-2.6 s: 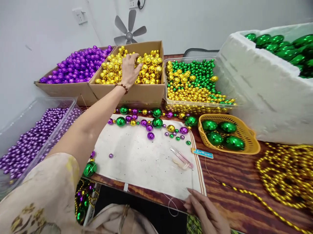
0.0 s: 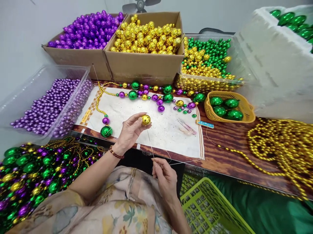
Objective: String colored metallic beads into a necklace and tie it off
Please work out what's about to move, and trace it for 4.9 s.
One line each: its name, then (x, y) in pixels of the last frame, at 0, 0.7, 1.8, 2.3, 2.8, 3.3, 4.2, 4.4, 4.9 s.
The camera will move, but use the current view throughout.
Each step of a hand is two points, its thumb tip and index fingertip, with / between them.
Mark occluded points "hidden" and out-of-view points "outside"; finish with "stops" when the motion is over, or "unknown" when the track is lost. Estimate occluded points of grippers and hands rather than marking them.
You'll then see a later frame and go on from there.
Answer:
long beading needle with thread: (151, 144) (154, 142) (182, 135) (189, 137) (176, 134) (169, 137) (165, 126) (160, 127) (165, 126)
large gold bead: (146, 120) (153, 128) (179, 145) (185, 150) (178, 146) (172, 150) (165, 141) (161, 142) (166, 141)
small green bead: hidden hidden hidden hidden (170, 116) (165, 118) (165, 134) (161, 134) (165, 133)
left hand: (143, 118)/(146, 114) (151, 126)/(152, 121) (158, 128)/(158, 125) (182, 109)/(182, 110) (170, 115)/(172, 113) (164, 118)/(166, 115) (161, 133)/(163, 130) (158, 128)/(162, 127) (164, 127)/(167, 128)
right hand: (154, 161)/(151, 160) (155, 153)/(152, 152) (176, 153)/(174, 153) (183, 159)/(179, 159) (181, 156)/(177, 155) (176, 160)/(172, 159) (165, 149)/(163, 150) (162, 149)/(160, 151) (166, 149)/(164, 150)

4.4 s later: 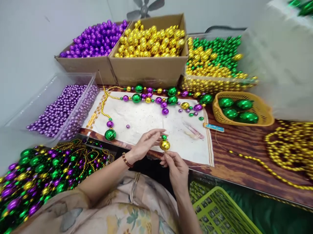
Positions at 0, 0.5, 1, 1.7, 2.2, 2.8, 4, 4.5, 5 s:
long beading needle with thread: (164, 130) (169, 129) (184, 128) (175, 132) (172, 134) (164, 136) (165, 136) (167, 136) (168, 133)
large gold bead: (165, 145) (170, 144) (185, 143) (178, 148) (174, 152) (168, 155) (171, 151) (172, 151) (171, 146)
small green bead: (164, 137) (170, 136) (185, 135) (177, 140) (173, 143) (166, 146) (168, 142) (169, 142) (170, 136)
large purple bead: (165, 111) (165, 111) (165, 111) (164, 114) (165, 119) (164, 115) (165, 122) (169, 124) (169, 125)
left hand: (161, 131)/(166, 130) (167, 129)/(170, 131) (161, 107)/(163, 105) (167, 113)/(166, 108) (168, 120)/(169, 110) (162, 111)/(163, 109) (160, 117)/(165, 114) (167, 123)/(170, 116) (167, 120)/(173, 117)
right hand: (166, 152)/(164, 154) (171, 152)/(168, 154) (182, 152)/(178, 153) (177, 157)/(174, 158) (173, 161)/(170, 162) (169, 163)/(165, 165) (172, 158)/(168, 159) (173, 156)/(169, 158) (168, 152)/(165, 156)

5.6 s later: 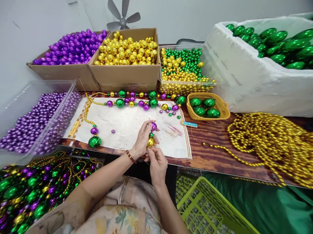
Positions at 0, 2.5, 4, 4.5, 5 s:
long beading needle with thread: hidden hidden (170, 142) (170, 146) (167, 149)
large gold bead: (151, 142) (121, 134) stops
small green bead: (152, 135) (129, 134) stops
large purple bead: (154, 127) (133, 134) stops
small gold bead: hidden hidden (161, 120) (160, 125) (167, 141)
left hand: (153, 122)/(155, 122) (163, 107)/(162, 105) (159, 119)/(164, 119) (160, 124)/(164, 124) (167, 137)/(169, 139)
right hand: (149, 148)/(147, 153) (272, 175)/(272, 173) (177, 160)/(172, 158) (176, 165)/(173, 162) (167, 156)/(165, 153)

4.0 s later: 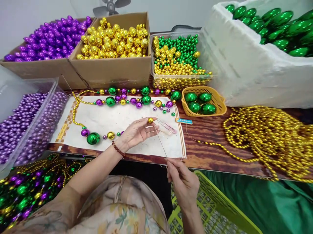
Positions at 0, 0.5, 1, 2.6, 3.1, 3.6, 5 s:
long beading needle with thread: (161, 143) (162, 147) (159, 150) hidden hidden hidden (189, 143)
small gold bead: (151, 120) (149, 128) (157, 144) hidden hidden (137, 138) (137, 138)
extra-large green bead: (191, 97) (191, 97) (191, 97) (191, 97) (191, 97) (191, 97) (170, 150)
left hand: (149, 118)/(155, 118) (150, 124)/(154, 124) (158, 139)/(160, 140) (140, 135)/(140, 136) (144, 144)/(146, 141) (170, 156)/(172, 156) (175, 167)/(182, 134)
right hand: (169, 162)/(164, 160) (168, 167)/(166, 164) (159, 158)/(157, 154) unknown

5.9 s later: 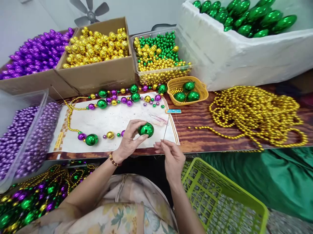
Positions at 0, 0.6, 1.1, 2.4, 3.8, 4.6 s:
long beading needle with thread: (166, 129) (142, 140) (145, 140) (139, 140) (156, 123) (147, 127)
extra-large green bead: (146, 130) (130, 115) (137, 123) (127, 127) (157, 133) (152, 138)
small light purple bead: (145, 104) (145, 104) (145, 104) (145, 104) (145, 105) (138, 111)
left hand: (147, 136)/(147, 123) (126, 115)/(128, 106) (133, 126)/(134, 114) (123, 131)/(124, 117) (143, 106)/(147, 104) (137, 107)/(141, 109)
right hand: (162, 142)/(160, 141) (148, 158)/(145, 157) (147, 152)/(143, 152) (142, 150)/(138, 151) (157, 142)/(156, 146) (156, 149)/(155, 155)

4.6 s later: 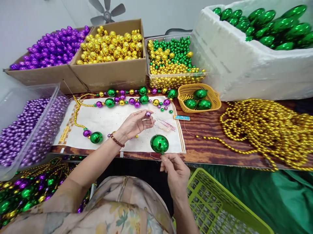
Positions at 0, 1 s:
left hand: (148, 110)/(152, 113) (161, 125)/(162, 129)
right hand: (163, 155)/(162, 161) (153, 149)/(151, 154)

